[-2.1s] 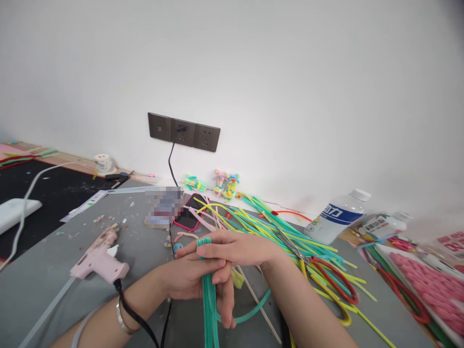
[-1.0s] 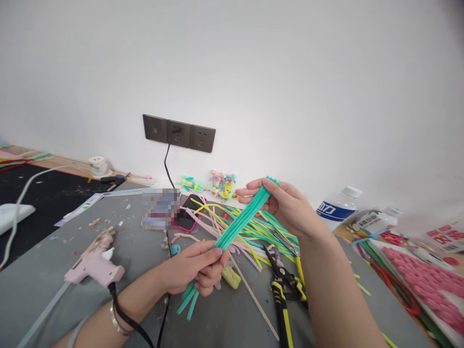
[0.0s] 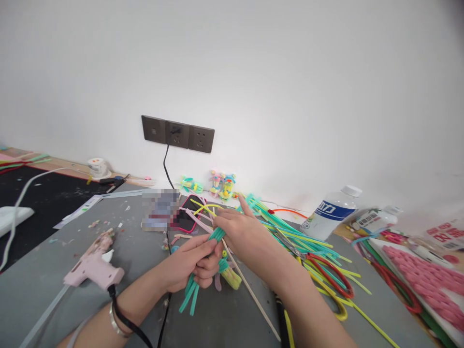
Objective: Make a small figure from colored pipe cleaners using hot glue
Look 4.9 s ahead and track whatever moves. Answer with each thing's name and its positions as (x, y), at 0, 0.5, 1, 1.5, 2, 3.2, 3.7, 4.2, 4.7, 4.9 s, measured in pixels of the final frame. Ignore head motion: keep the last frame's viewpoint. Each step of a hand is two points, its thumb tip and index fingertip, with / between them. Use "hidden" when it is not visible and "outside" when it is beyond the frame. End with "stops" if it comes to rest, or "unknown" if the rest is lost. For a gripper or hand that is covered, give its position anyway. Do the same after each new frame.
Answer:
bundle of teal pipe cleaners: (216, 237) (227, 220) (219, 214) (217, 223) (216, 218) (240, 261) (223, 232) (220, 227) (223, 232) (225, 236)
black and yellow pliers: (283, 317) (283, 317) (283, 317) (283, 317) (283, 317) (283, 317) (288, 288) (384, 344) (327, 331) (330, 345)
left hand: (220, 239)/(215, 256) (216, 238)/(216, 257) (212, 226)/(203, 248) (217, 229)/(208, 253) (214, 228)/(208, 247) (229, 258)/(227, 280) (214, 232)/(220, 253) (208, 227)/(219, 245) (213, 232)/(220, 248) (216, 238)/(207, 253)
right hand: (229, 230)/(217, 235) (237, 221)/(223, 227) (222, 201)/(208, 203) (217, 200)/(209, 200) (218, 199)/(211, 200) (266, 257)/(256, 233) (283, 311)/(291, 321) outside outside/(311, 333) outside/(281, 339)

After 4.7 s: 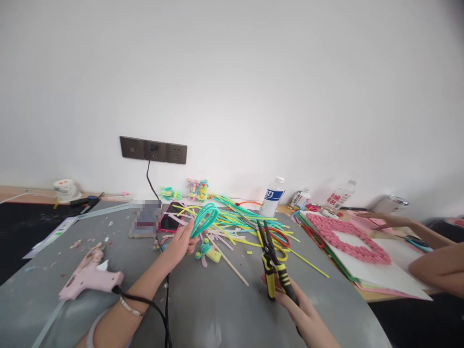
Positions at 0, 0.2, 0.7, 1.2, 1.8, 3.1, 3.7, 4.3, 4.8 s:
bundle of teal pipe cleaners: (204, 220) (207, 222) (210, 223) (215, 226) (218, 227) (207, 219) (200, 214) (205, 220) (201, 235)
black and yellow pliers: (273, 264) (271, 265) (233, 258) (237, 255) (241, 255) (261, 255) (254, 247) stops
small teal and yellow pipe cleaner figure: (208, 252) (208, 252) (208, 252) (208, 252) (208, 252) (208, 252) (208, 251) (221, 254) (219, 263)
left hand: (197, 220)/(204, 235) (200, 223)/(195, 239) (201, 227)/(195, 243) (203, 231)/(210, 232) (202, 234)/(207, 236) (202, 230)/(204, 230) (199, 225)/(201, 233) (200, 227)/(200, 236) (194, 242)/(201, 231)
right hand: (273, 289)/(268, 273) (260, 285)/(250, 279) (234, 267)/(219, 276) (240, 264)/(225, 277) (247, 263)/(233, 280) (258, 264)/(263, 255) (216, 256)/(214, 243) (227, 259)/(221, 250) (246, 241)/(236, 233)

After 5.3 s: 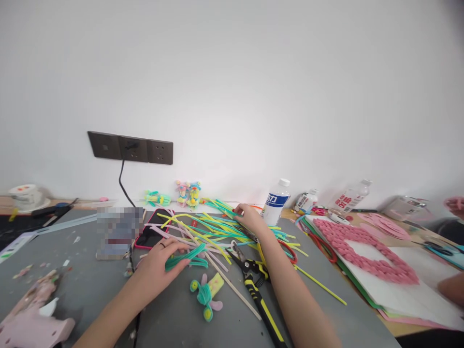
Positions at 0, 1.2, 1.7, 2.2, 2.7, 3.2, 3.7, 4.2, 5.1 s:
bundle of teal pipe cleaners: (187, 257) (189, 258) (188, 259) (188, 259) (166, 266) stops
bundle of teal pipe cleaners: (243, 219) (248, 200) (241, 226) (324, 151) (197, 215) (215, 228) (191, 249) (197, 246) (174, 263)
left hand: (185, 259)/(190, 250) (184, 251)/(188, 250) (184, 251)/(189, 250) (182, 248)/(186, 245) (187, 255)/(198, 259) (173, 237)/(174, 247) (177, 242)/(177, 249) (180, 241)/(184, 245) (184, 246)/(182, 262)
right hand: (237, 217)/(235, 215) (246, 200)/(242, 203) (228, 224)/(232, 225) (295, 161)/(288, 171) (186, 211)/(195, 220) (212, 214)/(211, 218) (187, 248)/(178, 250) (190, 241)/(191, 251) (208, 224)/(207, 239)

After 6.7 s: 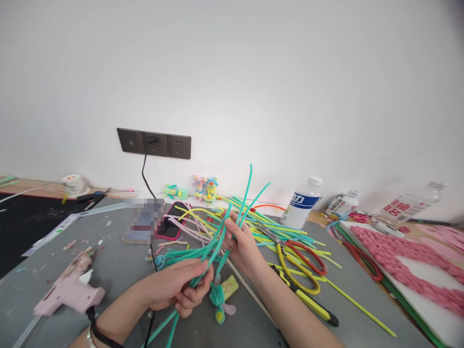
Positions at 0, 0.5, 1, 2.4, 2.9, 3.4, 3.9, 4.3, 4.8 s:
bundle of teal pipe cleaners: (208, 259) (206, 258) (207, 259) (242, 221) (243, 233) (231, 256) (196, 257) (179, 253) (188, 253)
left hand: (211, 260)/(204, 284) (211, 261)/(205, 285) (213, 263)/(201, 286) (200, 245)/(201, 261) (200, 251)/(200, 264) (197, 241)/(222, 260) (204, 249)/(204, 260) (184, 226)/(194, 234) (197, 237)/(206, 241)
right hand: (225, 220)/(226, 220) (226, 218)/(230, 221) (223, 221)/(222, 224) (274, 198)/(280, 212) (269, 199)/(274, 214) (244, 215)/(242, 221) (233, 219)/(224, 230) (218, 266)/(227, 291) (215, 249)/(219, 273)

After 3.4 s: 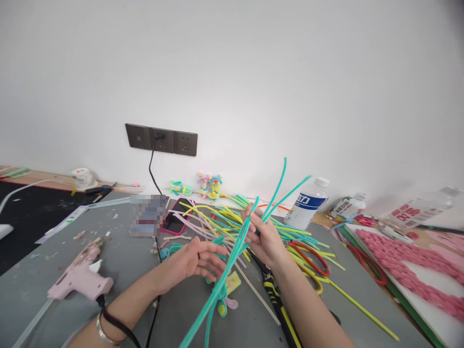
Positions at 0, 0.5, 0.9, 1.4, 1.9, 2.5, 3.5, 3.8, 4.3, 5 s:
bundle of teal pipe cleaners: (236, 251) (201, 251) (185, 247) (193, 247) (196, 250) (183, 250) (186, 252) (182, 248) stops
left hand: (202, 236)/(226, 256) (209, 244)/(208, 254) (190, 221)/(199, 229) (202, 232)/(210, 237) (205, 236)/(207, 247) (190, 219)/(189, 232) (194, 223)/(195, 232) (185, 215)/(188, 224) (183, 214)/(187, 217) (186, 219)/(191, 224)
right hand: (249, 212)/(247, 218) (239, 216)/(229, 227) (224, 260)/(231, 285) (221, 244)/(223, 267) (209, 259)/(216, 287) (226, 220)/(218, 244) (204, 277)/(215, 305) (210, 290)/(233, 309) (215, 301)/(243, 316) (215, 275)/(228, 317)

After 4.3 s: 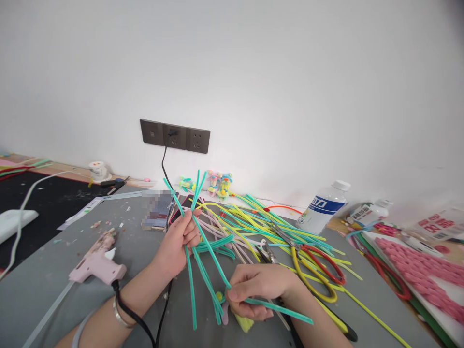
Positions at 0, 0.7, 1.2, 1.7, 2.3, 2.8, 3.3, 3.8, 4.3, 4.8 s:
bundle of teal pipe cleaners: (192, 242) (193, 242) (192, 241) (194, 242) (213, 255) (210, 254) (215, 260) (215, 263) stops
left hand: (195, 210)/(199, 213) (198, 214)/(202, 220) (199, 215)/(201, 217) (198, 216)/(202, 215) (224, 243)/(216, 249) (223, 236)/(216, 251) (230, 251)/(230, 266) (230, 248)/(222, 271) (228, 247)/(219, 263) (231, 251)/(223, 266)
right hand: (228, 298)/(255, 315) (227, 272)/(239, 315) (223, 280)/(239, 323) (227, 265)/(236, 305) (220, 250)/(223, 280) (220, 248)/(226, 271) (245, 224)/(247, 223) (244, 223)/(244, 211) (254, 220)/(250, 223) (236, 229)/(230, 232)

